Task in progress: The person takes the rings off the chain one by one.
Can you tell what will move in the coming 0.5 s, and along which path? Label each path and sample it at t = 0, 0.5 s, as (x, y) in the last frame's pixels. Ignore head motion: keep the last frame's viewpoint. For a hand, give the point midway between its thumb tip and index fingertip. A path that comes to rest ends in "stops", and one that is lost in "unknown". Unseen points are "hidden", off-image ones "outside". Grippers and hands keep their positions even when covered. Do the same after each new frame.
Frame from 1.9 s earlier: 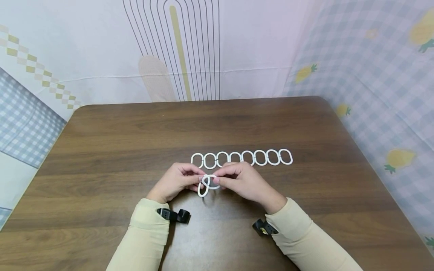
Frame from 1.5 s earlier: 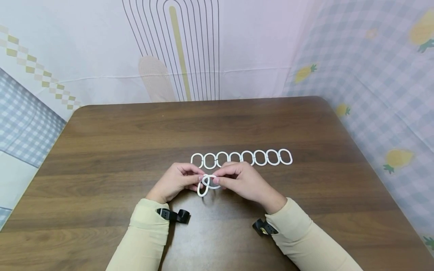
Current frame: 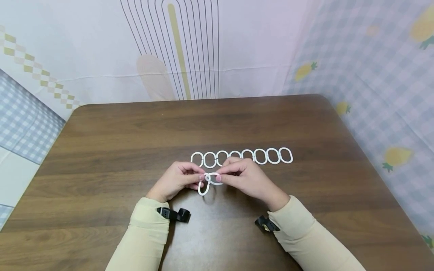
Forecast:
white plastic oval ring: (214, 179) (220, 171)
right hand: (217, 177) (224, 168)

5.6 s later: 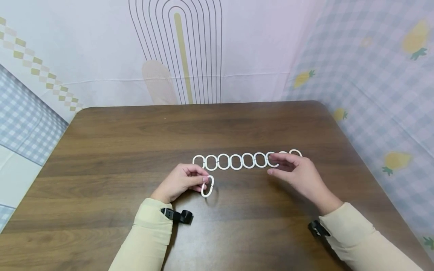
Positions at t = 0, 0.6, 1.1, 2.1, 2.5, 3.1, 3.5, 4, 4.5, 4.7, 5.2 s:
white plastic oval ring: (207, 186) (208, 186) (208, 186) (207, 186) (206, 184) (204, 183) (201, 181) (197, 179) (192, 175) (191, 174) (187, 171)
left hand: (210, 179) (211, 180) (210, 180) (210, 179) (208, 178) (206, 176) (204, 174) (200, 172) (194, 168) (193, 168) (189, 164)
right hand: (270, 164) (251, 168) (242, 169) (243, 173) stops

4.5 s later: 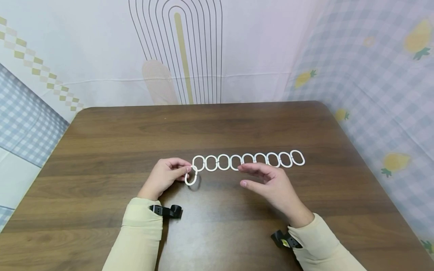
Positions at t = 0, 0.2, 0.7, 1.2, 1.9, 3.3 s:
white plastic oval ring: (191, 175) (191, 175) (187, 171) (186, 169) (185, 166) hidden
left hand: (193, 169) (193, 168) (188, 164) (187, 163) (186, 159) unknown

